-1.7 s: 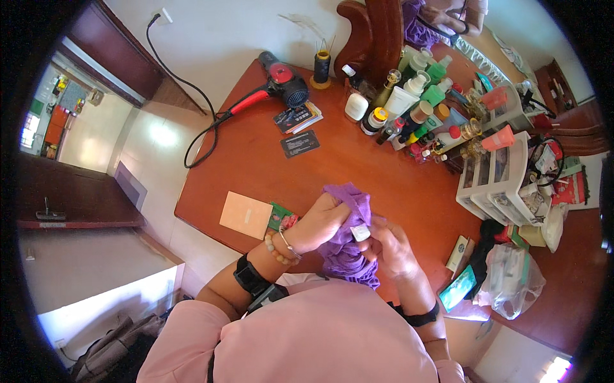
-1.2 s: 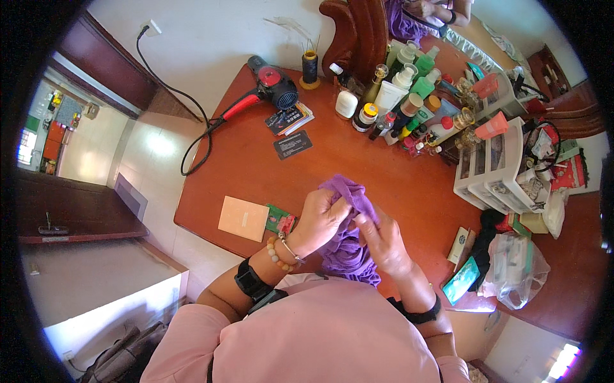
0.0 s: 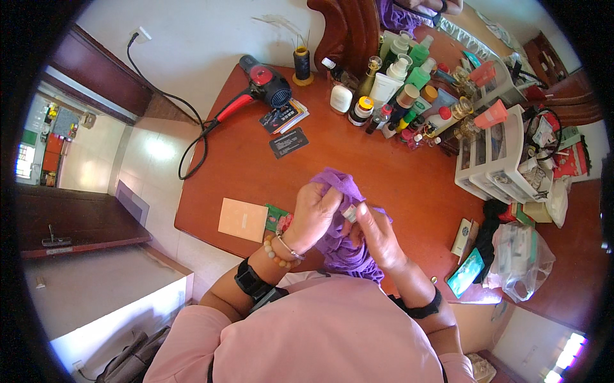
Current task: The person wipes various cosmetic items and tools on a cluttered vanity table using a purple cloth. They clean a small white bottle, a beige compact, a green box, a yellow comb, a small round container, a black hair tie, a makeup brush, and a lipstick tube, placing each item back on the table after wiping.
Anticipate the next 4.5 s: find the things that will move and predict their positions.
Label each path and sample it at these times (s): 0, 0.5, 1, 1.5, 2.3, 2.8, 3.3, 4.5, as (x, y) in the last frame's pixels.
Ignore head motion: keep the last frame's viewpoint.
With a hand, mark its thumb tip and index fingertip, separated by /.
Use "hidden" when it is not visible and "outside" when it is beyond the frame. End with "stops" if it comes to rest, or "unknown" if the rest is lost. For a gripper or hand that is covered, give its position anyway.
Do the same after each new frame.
purple cloth: (345, 235) (342, 238) (340, 236) (345, 230) (358, 226) (377, 221) (370, 229) (367, 227)
small white dropper bottle: (351, 214) (341, 214) (346, 216) (359, 200) (431, 155) stops
black business card: (288, 143) (288, 143) (288, 143) (288, 143) (288, 143) (288, 143) (289, 143) (276, 118)
left hand: (342, 182)/(349, 201) (338, 186)/(348, 191) (336, 183)/(345, 184) (343, 186)/(357, 188) (350, 212)/(360, 202) (382, 224)/(377, 204) (290, 157)/(274, 143) (260, 148)/(249, 138)
right hand: (352, 213)/(350, 222) (365, 201)/(360, 232) (354, 214)/(340, 226) (347, 210)/(355, 187) (425, 156)/(432, 150) (379, 203)/(371, 197) (386, 226)/(389, 208) (382, 226)/(383, 207)

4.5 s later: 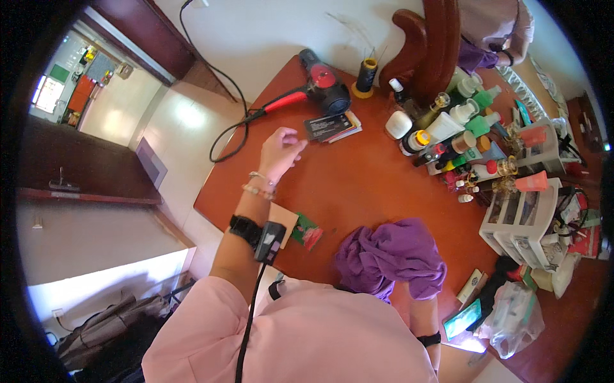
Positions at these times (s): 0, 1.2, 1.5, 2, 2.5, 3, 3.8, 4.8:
purple cloth: (389, 257) (388, 258) (396, 256) (397, 232) (391, 233) (419, 267) (398, 243) (379, 262)
beige compact mirror: (282, 222) (348, 216) (371, 213) (380, 203) (395, 208) (387, 230) (383, 221) (361, 193)
left hand: (305, 151)/(294, 137) (369, 275)/(392, 248) (361, 231)/(371, 197) (367, 232)/(384, 205) (371, 236)/(399, 223) (384, 242)/(382, 184) (366, 218)/(401, 213) (344, 181)/(371, 177)
right hand: (403, 260)/(409, 241) (390, 229)/(399, 219) (418, 231)/(420, 213) (366, 239)/(391, 206) (369, 235)/(395, 211) (399, 239)/(419, 214) (376, 227)/(398, 209) (378, 254)/(379, 242)

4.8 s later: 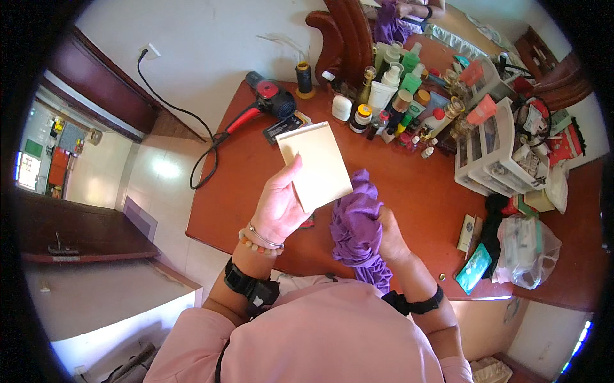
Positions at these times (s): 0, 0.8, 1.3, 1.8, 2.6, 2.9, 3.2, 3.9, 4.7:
purple cloth: (359, 228) (358, 224) (355, 236) (369, 223) (377, 196) (372, 185) (374, 230) (357, 174) (346, 184)
beige compact mirror: (316, 166) (308, 174) (323, 189) (324, 200) (330, 216) (323, 219) (338, 213) (349, 142) (351, 154)
left hand: (296, 156)/(320, 150) (274, 150)/(308, 145) (297, 161)/(325, 167) (305, 193)/(340, 195) (323, 215)/(349, 231) (323, 213)/(344, 226) (318, 219)/(343, 232) (309, 163)/(345, 154) (312, 160)/(346, 155)
right hand: (355, 220)/(352, 209) (369, 212)/(373, 197) (349, 220)/(356, 202) (395, 187)/(399, 171) (352, 209)/(364, 166) (331, 231)/(346, 178) (369, 180)/(387, 150) (307, 232)/(318, 179) (303, 242)/(308, 189)

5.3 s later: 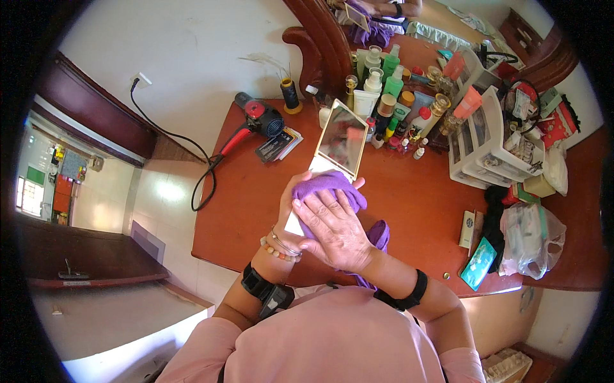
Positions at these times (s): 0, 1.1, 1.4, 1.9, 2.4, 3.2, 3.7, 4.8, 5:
purple cloth: (334, 193) (355, 226) (360, 232) (362, 240) (348, 205) (366, 238) (364, 239) (342, 223) (343, 223)
beige compact mirror: (333, 167) (329, 214) (323, 210) (321, 203) (365, 173) (305, 178) (319, 162) stops
left hand: (300, 168)/(345, 171) (303, 216)/(335, 202) (292, 194)/(326, 198) (291, 194)/(303, 194) (322, 207)/(325, 186) (301, 177)/(302, 174) (305, 232)/(296, 213) (341, 208)/(343, 191) (344, 220)/(347, 201)
right hand: (301, 246)/(294, 207) (357, 177)/(373, 145) (377, 176)/(378, 161) (374, 194)/(366, 175) (319, 217)/(318, 177) (399, 194)/(385, 199) (383, 207)/(388, 202) (335, 227)/(331, 204) (337, 217)/(334, 191)

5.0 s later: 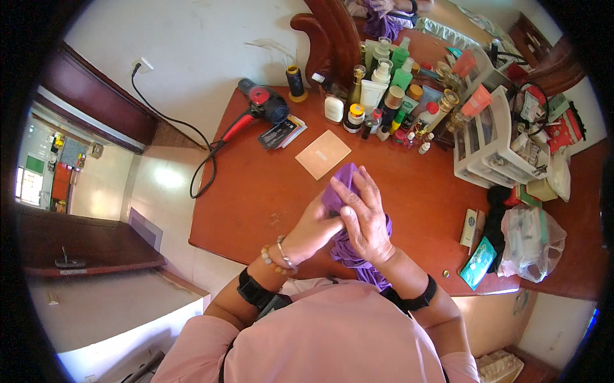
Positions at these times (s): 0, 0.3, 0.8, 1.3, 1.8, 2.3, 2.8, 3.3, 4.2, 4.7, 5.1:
purple cloth: (345, 215) (358, 239) (351, 235) (348, 195) (350, 232) (347, 208) (349, 209) (352, 229) (356, 242) (353, 229) (355, 229)
green and red sachet: hidden (344, 209) (339, 208) (333, 191) (324, 169) (349, 164) (339, 173) (331, 181) (348, 185) (343, 180) (340, 177)
left hand: (346, 212)/(350, 193) (335, 221)/(346, 198) (339, 219)/(350, 195) (311, 178)/(343, 165) (309, 168)/(314, 144) (327, 172)/(343, 152) (311, 169)/(347, 163) (303, 168)/(335, 164) (327, 181)/(352, 171) (332, 177)/(333, 162) (310, 165)/(342, 161)
right hand: (340, 209)/(337, 182) (366, 183)/(365, 168) (347, 189)/(348, 169) (332, 201)/(335, 171) (354, 220)/(350, 203) (332, 215)/(328, 187) (332, 200)/(328, 171) (360, 178)/(361, 153) (347, 166)/(351, 156) (350, 178)/(347, 171) (342, 171)/(348, 158)

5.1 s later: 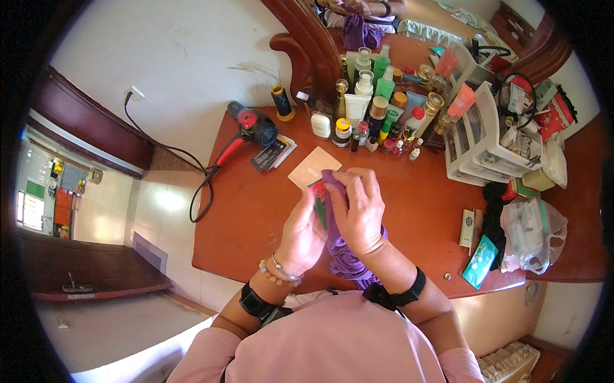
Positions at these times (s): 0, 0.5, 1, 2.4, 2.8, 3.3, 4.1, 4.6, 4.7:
purple cloth: (347, 244) (347, 246) (347, 242) (349, 254) (359, 248) (356, 247) (357, 244) (364, 251) (364, 247)
green and red sachet: (319, 201) (326, 202) (306, 186) (329, 197) (342, 186) (307, 176) (313, 175) (321, 173) (321, 173)
left hand: (299, 186)/(331, 178) (310, 188)/(338, 182) (298, 177)/(312, 161) (296, 170)/(341, 166) (316, 178)/(346, 170) (316, 176)/(300, 159) (310, 161)/(297, 147) (356, 222)/(363, 222) (355, 214)/(364, 207)
right hand: (332, 188)/(336, 176) (340, 183)/(345, 171) (349, 199)/(352, 192) (340, 180)/(341, 170) (331, 202)/(330, 194) (370, 218)/(370, 211) (381, 226)/(380, 218) (365, 221)/(368, 202) (362, 229)/(364, 207)

